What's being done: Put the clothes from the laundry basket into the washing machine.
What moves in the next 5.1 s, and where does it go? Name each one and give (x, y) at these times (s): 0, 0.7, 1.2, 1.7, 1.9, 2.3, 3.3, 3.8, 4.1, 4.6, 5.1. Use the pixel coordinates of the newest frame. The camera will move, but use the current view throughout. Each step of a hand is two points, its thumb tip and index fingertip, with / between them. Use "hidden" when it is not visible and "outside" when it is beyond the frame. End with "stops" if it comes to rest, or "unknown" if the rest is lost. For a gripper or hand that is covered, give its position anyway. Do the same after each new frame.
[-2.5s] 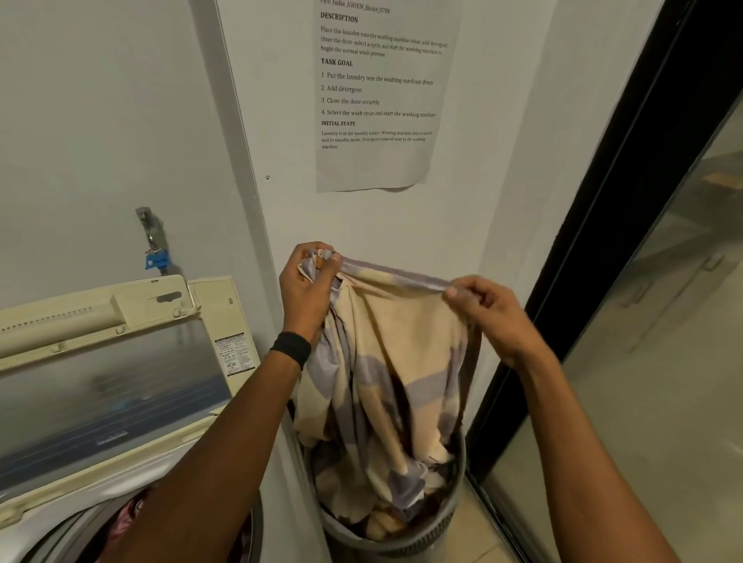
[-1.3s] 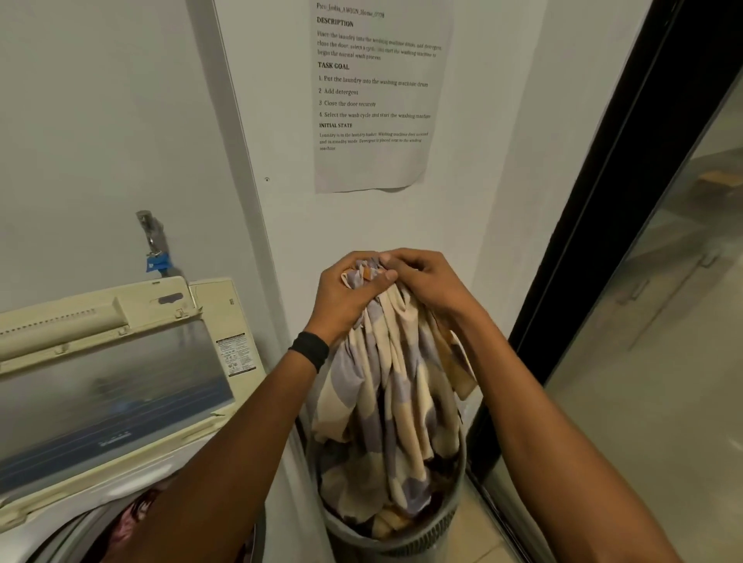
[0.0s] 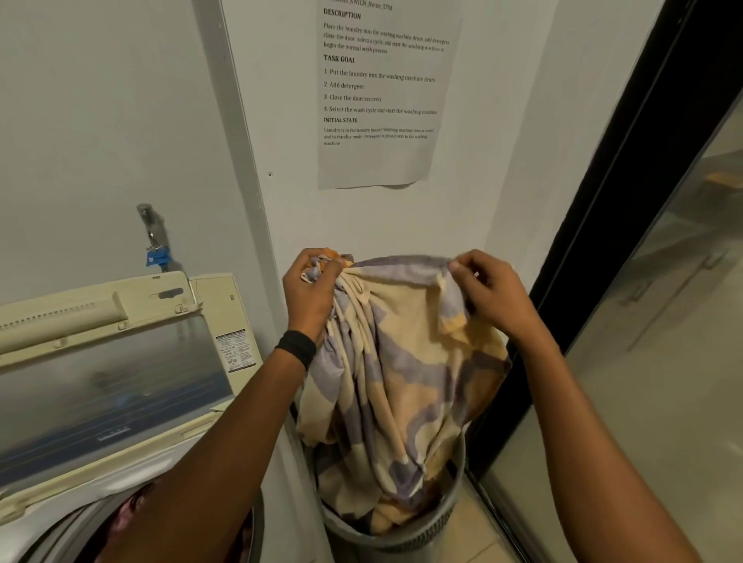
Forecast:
beige, purple and orange patterned sheet: (392, 377) (380, 386) (367, 357) (407, 355) (401, 351) (387, 334) (390, 319) (408, 300) (398, 317) (386, 318) (375, 311)
left hand: (342, 264)/(338, 261) (387, 239)/(379, 235) (350, 171)/(336, 165) (419, 300)/(395, 232) (389, 267)/(377, 230) (353, 248)/(335, 216) (370, 263)/(356, 246) (346, 256)/(332, 238) unknown
right hand: (453, 264)/(450, 276) (387, 285)/(410, 252) (368, 373)/(376, 349) (400, 268)/(410, 243) (395, 278)/(411, 225) (400, 331)/(414, 289) (390, 357)/(415, 320) (471, 226)/(463, 206) (408, 232)/(399, 213) (404, 267)/(430, 229) (419, 323)/(415, 313)

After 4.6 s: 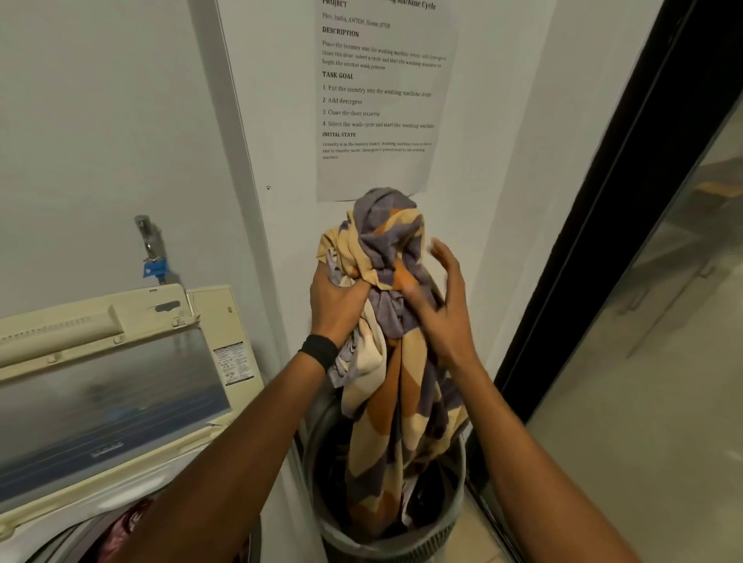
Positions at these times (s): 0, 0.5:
left hand: (370, 274)/(356, 251) (343, 264)/(318, 247)
right hand: (404, 280)/(430, 241) (419, 335)/(414, 325)

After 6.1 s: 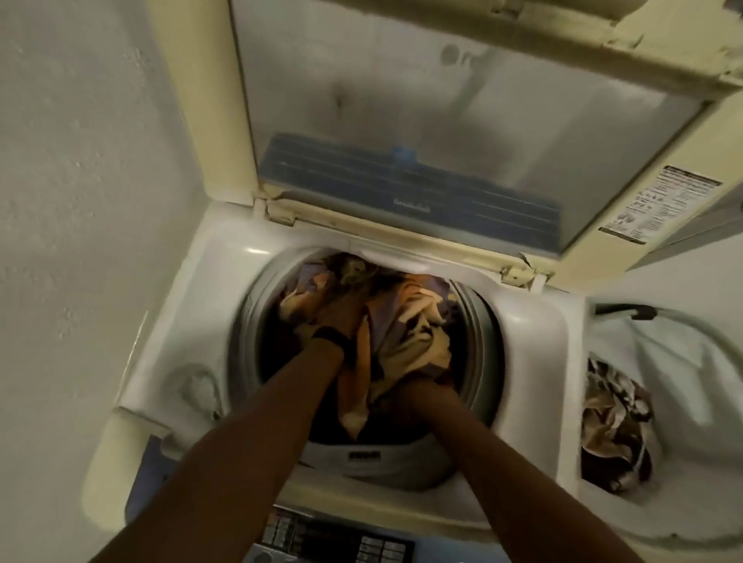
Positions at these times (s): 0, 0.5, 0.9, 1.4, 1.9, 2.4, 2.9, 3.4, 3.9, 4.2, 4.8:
beige, purple and orange patterned sheet: (383, 331) (350, 343) (368, 341) (359, 352) (355, 340) (378, 364) (371, 336) stops
brown and white leaf-print sheet: (615, 424) (615, 424) (615, 424) (615, 424) (615, 424) (615, 424) (615, 424) (606, 415) (609, 419) (679, 441) outside
left hand: (372, 300)/(369, 280) (307, 379)/(324, 347) (386, 323)/(387, 278) (370, 341)/(356, 288) (334, 323)/(330, 293) (407, 339)/(404, 278) (694, 395)/(666, 354) (618, 412)/(608, 411) (622, 423)/(611, 414) (692, 397)/(672, 402) outside
right hand: (383, 398)/(392, 375) (364, 314)/(380, 284) (375, 376)/(379, 339) (371, 354)/(374, 303) (374, 333)/(390, 310) (400, 357)/(440, 290) (665, 401)/(695, 363) (625, 431)/(621, 417) (638, 422)/(642, 414) outside outside

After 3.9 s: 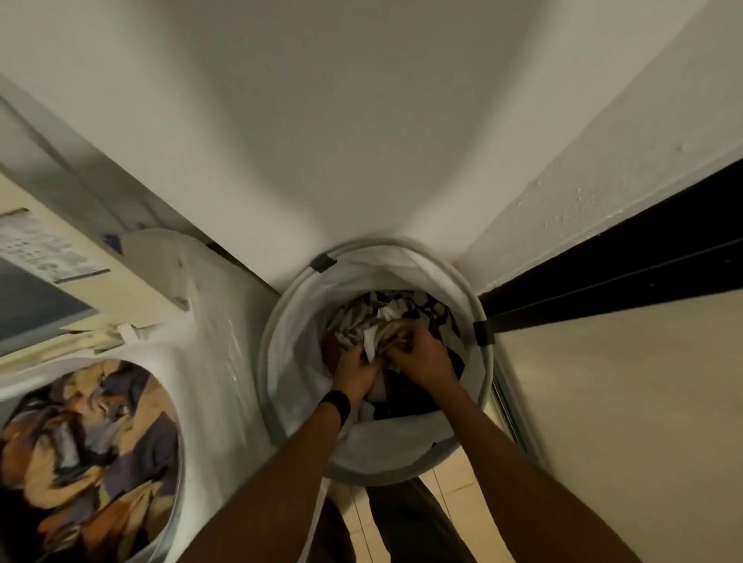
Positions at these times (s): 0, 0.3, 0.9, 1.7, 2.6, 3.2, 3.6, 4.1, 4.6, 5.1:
brown and white leaf-print sheet: (392, 348) (387, 363) (371, 412) (317, 465) (393, 467) (399, 471) (427, 486) (390, 448) (368, 420) (427, 418)
left hand: (384, 354)/(383, 347) (354, 328)/(353, 337) (319, 277)/(334, 265) unknown
right hand: (389, 348)/(400, 333) (402, 327)/(410, 299) (348, 265)/(356, 264) (289, 417)/(370, 382) (373, 392)/(414, 376) (375, 379)/(395, 392) unknown

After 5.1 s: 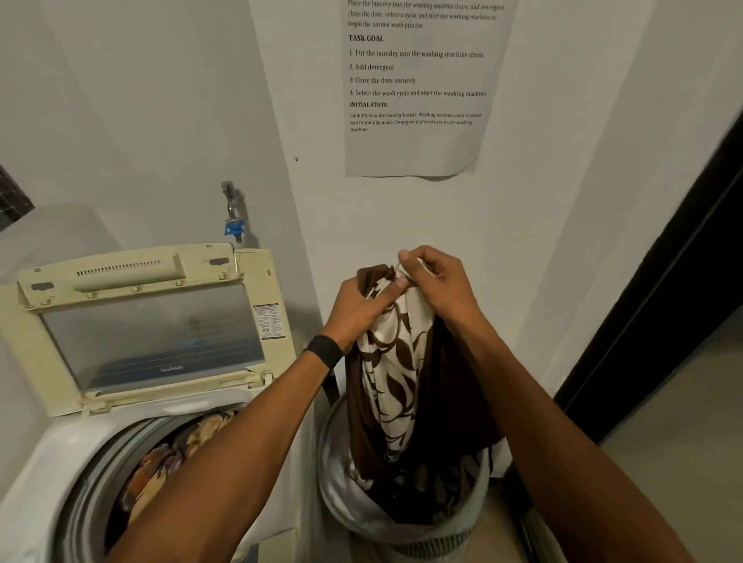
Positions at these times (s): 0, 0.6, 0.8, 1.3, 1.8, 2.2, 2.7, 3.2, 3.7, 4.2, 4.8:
brown and white leaf-print sheet: (412, 377) (406, 377) (409, 374) (404, 360) (385, 371) (389, 356) (401, 343) (430, 318) (405, 340) (409, 329) (392, 338)
left hand: (403, 277)/(396, 275) (361, 249)/(360, 263) (404, 277)/(401, 267) (357, 256)/(369, 262) (369, 225)/(373, 234) (364, 206)/(357, 228) (377, 250)/(375, 237) (347, 268)/(327, 253) (390, 256)/(368, 245) (342, 260)/(316, 240) (376, 256)/(350, 240)
right hand: (400, 253)/(399, 270) (429, 272)/(425, 278) (400, 260)/(393, 258) (458, 250)/(449, 248) (371, 329)/(411, 272) (402, 367)/(399, 351) (389, 298)/(408, 249) (433, 261)/(453, 233) (389, 288)/(379, 254) (431, 287)/(427, 269) (385, 316)/(411, 274)

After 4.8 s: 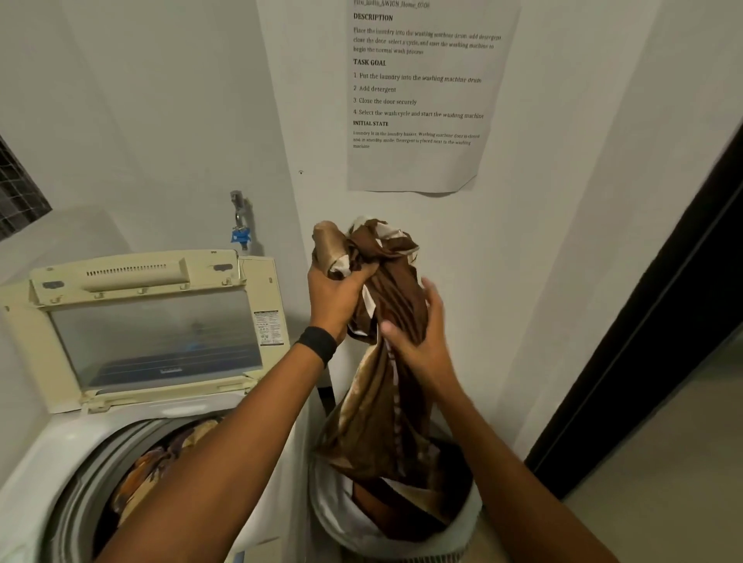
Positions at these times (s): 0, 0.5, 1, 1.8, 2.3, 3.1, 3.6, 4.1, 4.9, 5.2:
brown and white leaf-print sheet: (385, 348) (411, 333) (394, 331) (390, 339) (379, 316) (383, 324) (355, 318) (171, 407) (194, 464) (181, 477)
left hand: (373, 267)/(349, 251) (375, 284)/(353, 262) (373, 285)/(363, 272) (372, 296)/(368, 278) (349, 261)/(331, 257) (383, 283)/(362, 278) (341, 303)/(327, 299) (152, 392)/(141, 380) (193, 489)/(196, 447) (188, 536)/(184, 494)
right hand: (379, 327)/(407, 286) (438, 282)/(446, 257) (417, 291)/(420, 265) (393, 301)/(384, 280) (381, 386)/(396, 350) (400, 291)/(397, 267) (389, 302)/(376, 303) (203, 389)/(205, 360) (198, 485)/(210, 482) (172, 487)/(208, 434)

